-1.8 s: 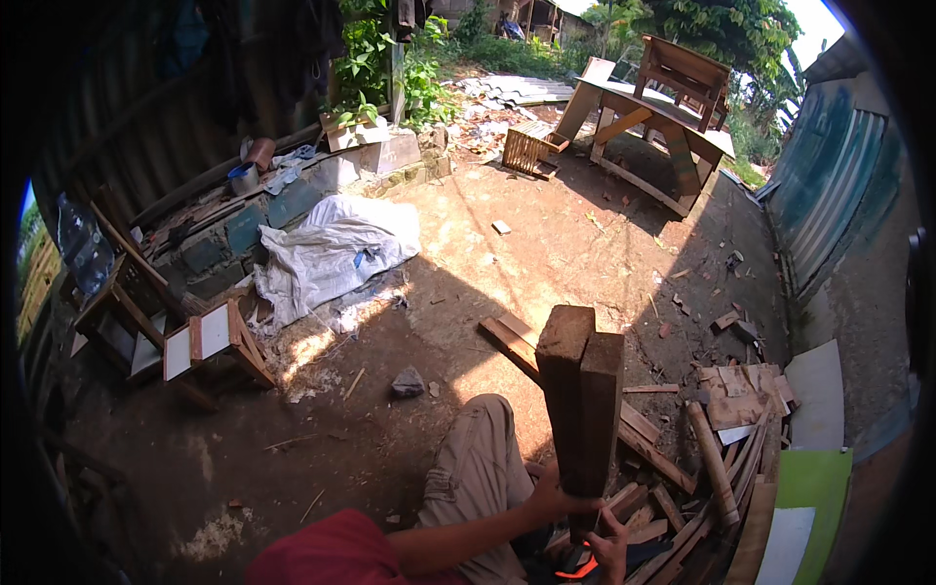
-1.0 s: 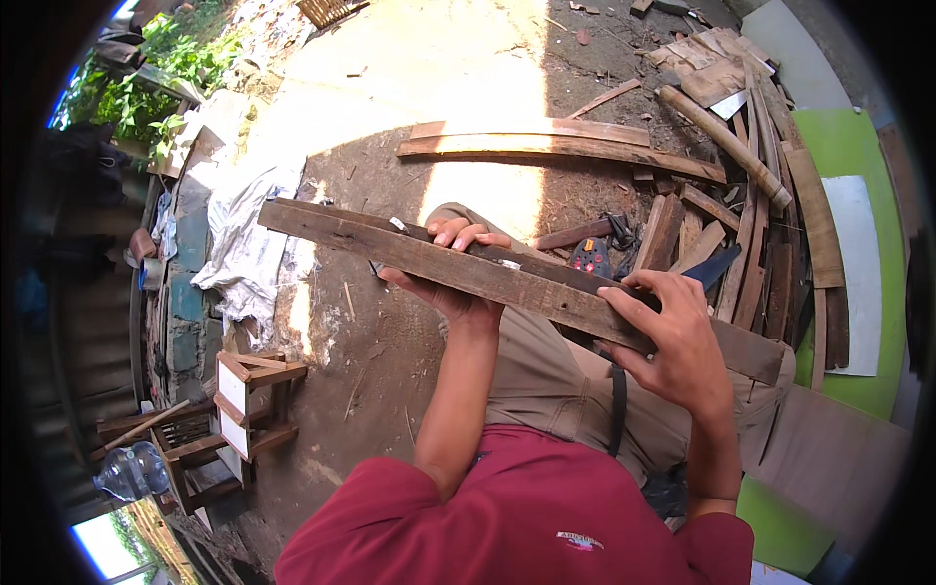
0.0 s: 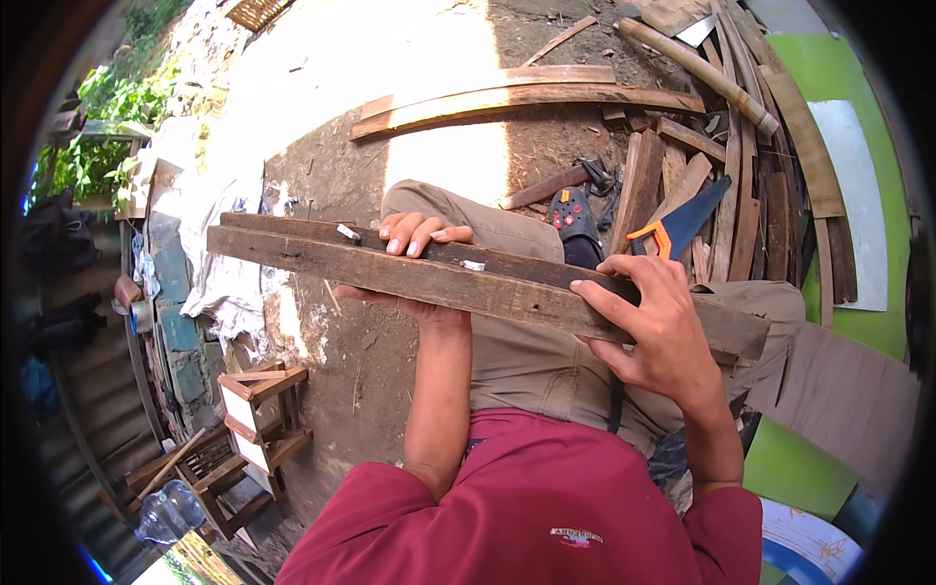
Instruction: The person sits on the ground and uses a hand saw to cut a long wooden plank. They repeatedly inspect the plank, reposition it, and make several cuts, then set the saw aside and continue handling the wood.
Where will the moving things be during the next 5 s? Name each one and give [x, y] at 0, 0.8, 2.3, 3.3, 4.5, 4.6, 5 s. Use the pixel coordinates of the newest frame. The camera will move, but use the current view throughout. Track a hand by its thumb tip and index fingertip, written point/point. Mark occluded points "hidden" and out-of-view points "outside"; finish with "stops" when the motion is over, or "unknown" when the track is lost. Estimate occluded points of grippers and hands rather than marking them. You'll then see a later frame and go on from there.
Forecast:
pair of long dark wooden planks: [490, 282] [490, 275] [464, 223] [518, 178] [571, 203] stops
hand saw with orange handle: [680, 224] [680, 224] [679, 232] [663, 248] [679, 248] [685, 251] [712, 266]
left hand: [337, 303]/[377, 240] [339, 297]/[383, 232] [292, 286]/[340, 215] [331, 240]/[372, 173] [523, 186]/[523, 183] [543, 185]/[530, 177] [545, 198]/[530, 200]
right hand: [601, 342]/[585, 286] [601, 329]/[591, 275] [623, 247]/[639, 230] [709, 206]/[682, 210] [698, 204]/[693, 215] [697, 203]/[691, 214] [740, 270]/[720, 272]

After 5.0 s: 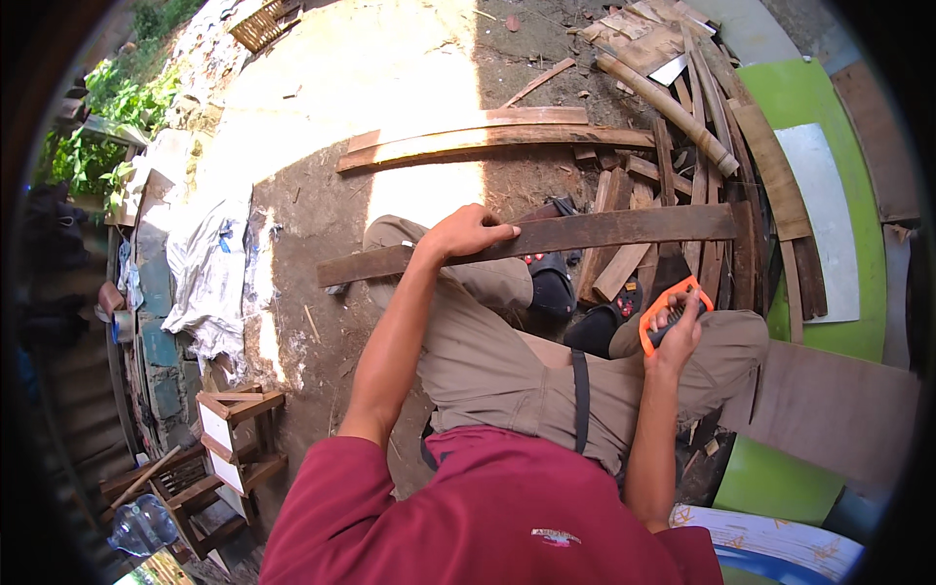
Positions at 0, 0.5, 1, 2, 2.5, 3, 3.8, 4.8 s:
pair of long dark wooden planks: [532, 237] [516, 229] [517, 221] [512, 217] [512, 215] [509, 206] [509, 209] [553, 205]
hand saw with orange handle: [671, 290] [668, 264] [549, 279] [540, 286] [540, 274] [543, 283] [546, 275] [764, 277]
left hand: [514, 233]/[500, 235] [514, 224]/[496, 228] [513, 215]/[491, 227] [504, 210]/[483, 223] [501, 204]/[481, 221] [496, 201]/[476, 217] [498, 202]/[474, 218] [529, 232]/[504, 193]
right hand: [698, 292]/[680, 296] [635, 375]/[635, 384] [553, 374]/[561, 385] [549, 383]/[560, 395] [551, 375]/[560, 384] [556, 383]/[565, 392] [558, 376]/[572, 389] [721, 334]/[708, 337]

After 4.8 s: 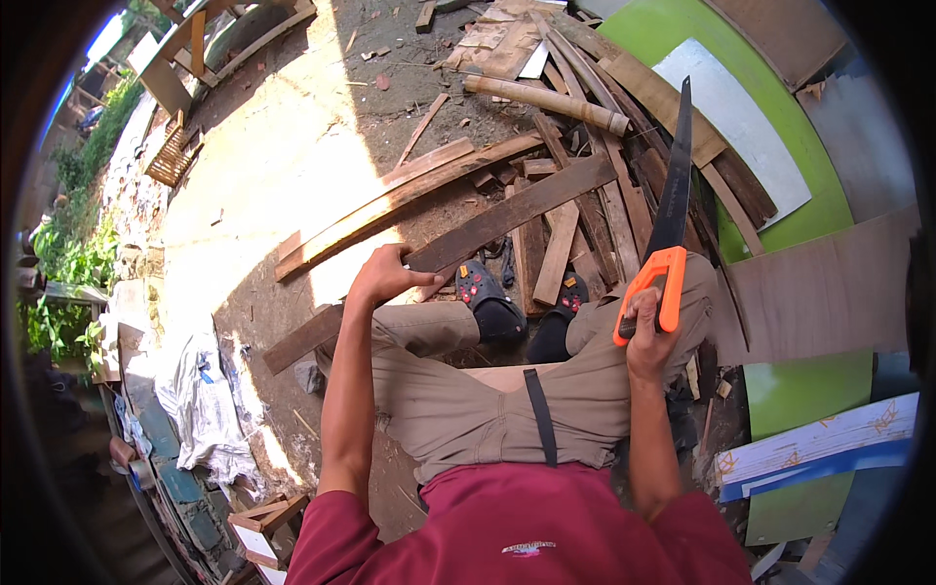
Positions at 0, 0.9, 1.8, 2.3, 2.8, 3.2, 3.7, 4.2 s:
pair of long dark wooden planks: [450, 247] [546, 195] [573, 191] [556, 183] [563, 171] stops
hand saw with orange handle: [670, 219] [744, 169] [602, 214] [609, 210] [581, 200] [619, 126] [588, 197] [568, 217]
left hand: [436, 282]/[406, 254] [544, 208]/[529, 193] [565, 203]/[558, 179] [549, 197]/[541, 174] [549, 182]/[534, 163] stops
right hand: [647, 296]/[638, 304] [738, 243]/[722, 250] [606, 272]/[605, 278] [598, 266]/[598, 272] [578, 254]/[579, 259] [637, 173]/[629, 178] [590, 248]/[587, 261] [559, 271]/[562, 276]

